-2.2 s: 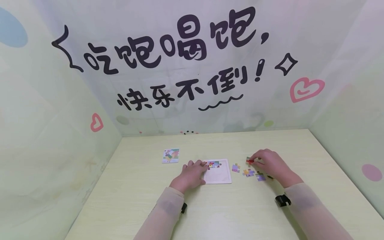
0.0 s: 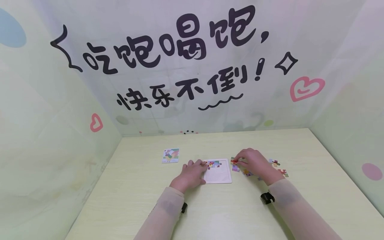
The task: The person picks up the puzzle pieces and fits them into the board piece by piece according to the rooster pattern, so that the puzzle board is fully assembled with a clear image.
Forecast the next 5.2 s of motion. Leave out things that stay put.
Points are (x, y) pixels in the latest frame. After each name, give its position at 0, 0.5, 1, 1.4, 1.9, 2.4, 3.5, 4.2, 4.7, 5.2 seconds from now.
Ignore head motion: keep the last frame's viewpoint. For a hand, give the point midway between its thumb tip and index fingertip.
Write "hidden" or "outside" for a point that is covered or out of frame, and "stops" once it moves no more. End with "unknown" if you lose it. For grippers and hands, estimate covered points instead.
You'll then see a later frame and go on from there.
red and green corner puzzle piece: (235, 161) (231, 161) (227, 163) (225, 164) stops
right hand: (237, 164) (234, 165) (230, 166) (228, 166) (226, 167) (226, 167) (226, 167) (226, 167) (227, 166) (233, 166)

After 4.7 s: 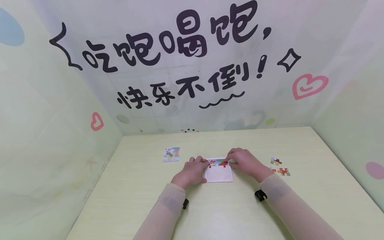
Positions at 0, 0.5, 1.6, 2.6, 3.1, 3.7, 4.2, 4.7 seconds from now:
right hand: (228, 164) (234, 165) (246, 163) (264, 162) (269, 163) (273, 162) (276, 163) (277, 163)

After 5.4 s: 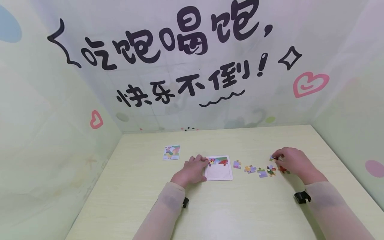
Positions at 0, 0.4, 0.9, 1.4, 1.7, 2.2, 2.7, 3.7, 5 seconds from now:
purple, green and yellow edge puzzle piece: (274, 157) (273, 157) (270, 158) (265, 158) (260, 159) (252, 160) (247, 162) (236, 165) (221, 167)
right hand: (276, 161) (276, 161) (272, 161) (268, 161) (263, 162) (256, 163) (251, 163) (238, 167) (224, 171)

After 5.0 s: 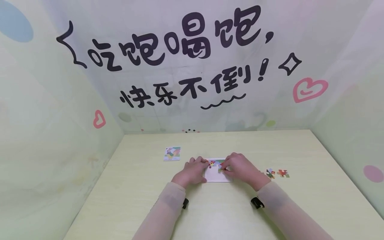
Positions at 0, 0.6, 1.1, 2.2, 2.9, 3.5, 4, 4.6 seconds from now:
purple, green and yellow edge puzzle piece: (221, 168) (216, 170) (213, 169) stops
right hand: (224, 172) (218, 173) (216, 172) (213, 173) (212, 172) (219, 170) (227, 169) (236, 168)

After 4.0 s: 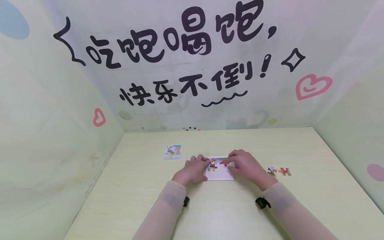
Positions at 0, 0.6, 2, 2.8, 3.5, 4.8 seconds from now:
right hand: (228, 167) (237, 166) (254, 165) (264, 165) (272, 166) (274, 174)

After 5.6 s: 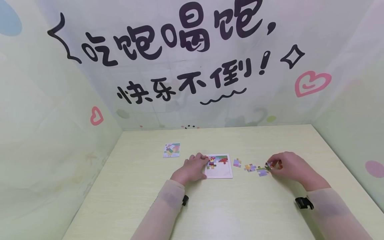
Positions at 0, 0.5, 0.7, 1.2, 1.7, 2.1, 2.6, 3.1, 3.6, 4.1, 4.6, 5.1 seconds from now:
green multicolored center puzzle piece: (268, 167) (264, 165) (261, 164) (254, 164) (247, 165) (246, 165) (244, 165) (238, 166) (232, 166) (228, 167) (224, 166) (220, 166)
right hand: (272, 169) (267, 167) (264, 166) (257, 166) (251, 166) (249, 167) (247, 167) (243, 166) (236, 167) (231, 168) (228, 167) (223, 167)

